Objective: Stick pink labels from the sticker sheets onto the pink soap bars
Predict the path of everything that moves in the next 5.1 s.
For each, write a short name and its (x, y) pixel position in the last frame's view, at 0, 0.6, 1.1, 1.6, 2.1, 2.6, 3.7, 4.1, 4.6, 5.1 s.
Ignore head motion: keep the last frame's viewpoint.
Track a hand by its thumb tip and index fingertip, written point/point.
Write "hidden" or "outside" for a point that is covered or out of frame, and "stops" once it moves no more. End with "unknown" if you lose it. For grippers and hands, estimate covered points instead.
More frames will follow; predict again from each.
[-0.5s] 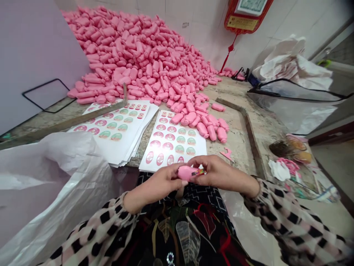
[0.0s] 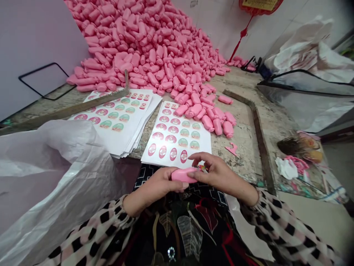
pink soap bar: (184, 175) (173, 166) (183, 180) (184, 177) (184, 177) (184, 176) (184, 176) (184, 176) (167, 169) (171, 167)
pink oval label: (184, 156) (184, 156) (184, 156) (184, 156) (184, 156) (184, 156) (183, 156) (185, 151) (189, 148) (172, 169)
small metal blade: (200, 168) (191, 151) (191, 152) (190, 155) hidden hidden hidden hidden hidden hidden
left hand: (188, 186)/(190, 180) (184, 175)/(182, 173) (180, 181)/(188, 166) (181, 178)/(191, 163) (182, 178)/(191, 164) (182, 178)/(191, 164) (183, 177)/(190, 158) (183, 178)/(191, 162) (172, 165)/(180, 160) (166, 151)/(183, 158)
right hand: (192, 177)/(189, 163) (194, 155)/(189, 152) (194, 153)/(193, 152) (193, 155)/(192, 156) (193, 154)/(193, 154) (193, 155)/(192, 156) (188, 155)/(192, 157) (191, 150)/(194, 152) (195, 147)/(198, 150) (180, 166)/(183, 167)

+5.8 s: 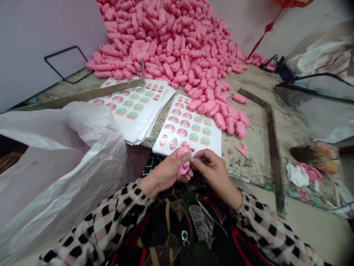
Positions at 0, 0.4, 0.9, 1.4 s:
pink soap bar: (183, 159) (190, 163) (231, 164) (242, 214)
pink oval label: (185, 165) (192, 162) (230, 168) hidden
left hand: (189, 152)/(194, 153) (201, 169)/(195, 160) (213, 183)/(206, 165) (208, 180)/(206, 174)
right hand: (193, 160)/(194, 161) (195, 161)/(196, 158) (235, 167)/(233, 159) (250, 207)/(248, 201)

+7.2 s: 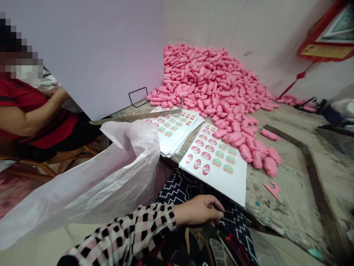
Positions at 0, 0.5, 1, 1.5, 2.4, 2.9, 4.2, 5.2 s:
pink soap bar: (270, 166) (270, 166) (270, 166) (269, 163) (207, 197) (202, 186) (204, 189) (203, 190)
left hand: (224, 218)/(225, 214) (225, 217)/(224, 213) (227, 213)/(225, 211) (224, 209)/(223, 208) (215, 208)/(221, 197) (202, 188)/(210, 176) (202, 187)/(213, 177) (200, 189)/(211, 179)

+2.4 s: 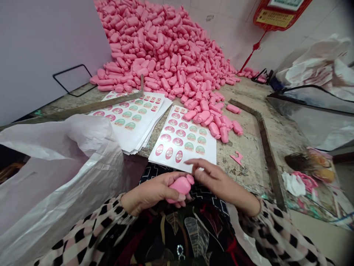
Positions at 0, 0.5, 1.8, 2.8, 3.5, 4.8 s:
pink soap bar: (180, 188) (175, 176) (178, 177) (177, 178) (170, 166) (172, 167)
pink oval label: (179, 156) (179, 156) (179, 156) (182, 152) (175, 164) (172, 169)
left hand: (186, 199)/(193, 184) (175, 178)/(182, 164) (176, 176)/(185, 164) (175, 178)/(184, 165) (169, 148)/(181, 153) (170, 150)/(183, 156)
right hand: (194, 173)/(186, 166) (190, 154)/(190, 153) (187, 156)/(187, 159) (187, 151)/(190, 154) (180, 165)/(184, 166) (180, 169)/(182, 168)

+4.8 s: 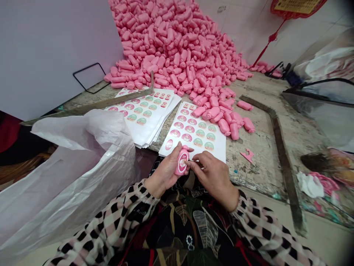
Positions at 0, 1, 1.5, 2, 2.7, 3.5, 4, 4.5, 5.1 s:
pink soap bar: (182, 161) (226, 172) hidden hidden hidden hidden hidden hidden hidden
pink soap bar: (235, 132) (235, 132) (235, 132) (235, 129) (173, 162) (177, 167) stops
pink oval label: (183, 163) (225, 174) hidden hidden hidden hidden hidden hidden hidden
pink oval label: (178, 147) (178, 147) (178, 147) (178, 147) (178, 147) (178, 147) (178, 147) (178, 148) (187, 142)
small metal blade: (194, 161) hidden hidden hidden hidden (185, 146) (185, 148) hidden hidden
left hand: (181, 144)/(193, 150) (210, 190)/(206, 161) (211, 188)/(214, 176) (208, 187)/(211, 177) (180, 153)/(181, 151) (176, 169)/(183, 156) stops
right hand: (191, 162)/(192, 162) (232, 171)/(229, 166) (253, 199)/(252, 193) (233, 134)/(238, 128) (196, 148)/(192, 150) (187, 146)/(188, 148) (186, 149)/(186, 151) (182, 147)/(186, 150) (192, 141)/(196, 145)

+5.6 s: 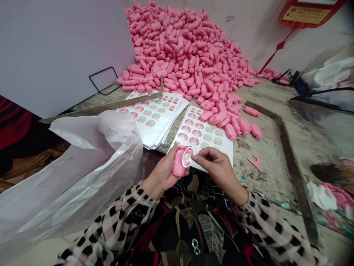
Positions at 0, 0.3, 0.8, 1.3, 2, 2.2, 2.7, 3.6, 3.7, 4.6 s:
pink soap bar: (180, 162) (183, 161) (184, 162) (185, 164) (197, 171) (206, 174) (261, 223) hidden hidden hidden
pink soap bar: (231, 132) (231, 132) (231, 132) (231, 132) (231, 132) (231, 132) (231, 132) (232, 135) (219, 148) (177, 164)
pink oval label: (187, 157) (186, 161) (185, 163) (186, 167) (202, 175) (207, 178) hidden hidden hidden hidden
left hand: (178, 143)/(190, 149) (182, 144)/(195, 149) (182, 144)/(195, 149) (191, 153)/(195, 150) (211, 184)/(198, 154) (215, 192)/(204, 160) (214, 188)/(210, 170) (198, 177)/(198, 167) (198, 174)/(197, 159) (178, 167)/(181, 153)
right hand: (195, 157)/(199, 159) (194, 161)/(197, 163) (191, 162)/(194, 165) (193, 164)/(193, 165) (197, 169)/(195, 169) (213, 170)/(212, 168) (261, 223)/(259, 219) (232, 142)/(235, 141) (226, 152)/(228, 152) (186, 145)/(186, 146)

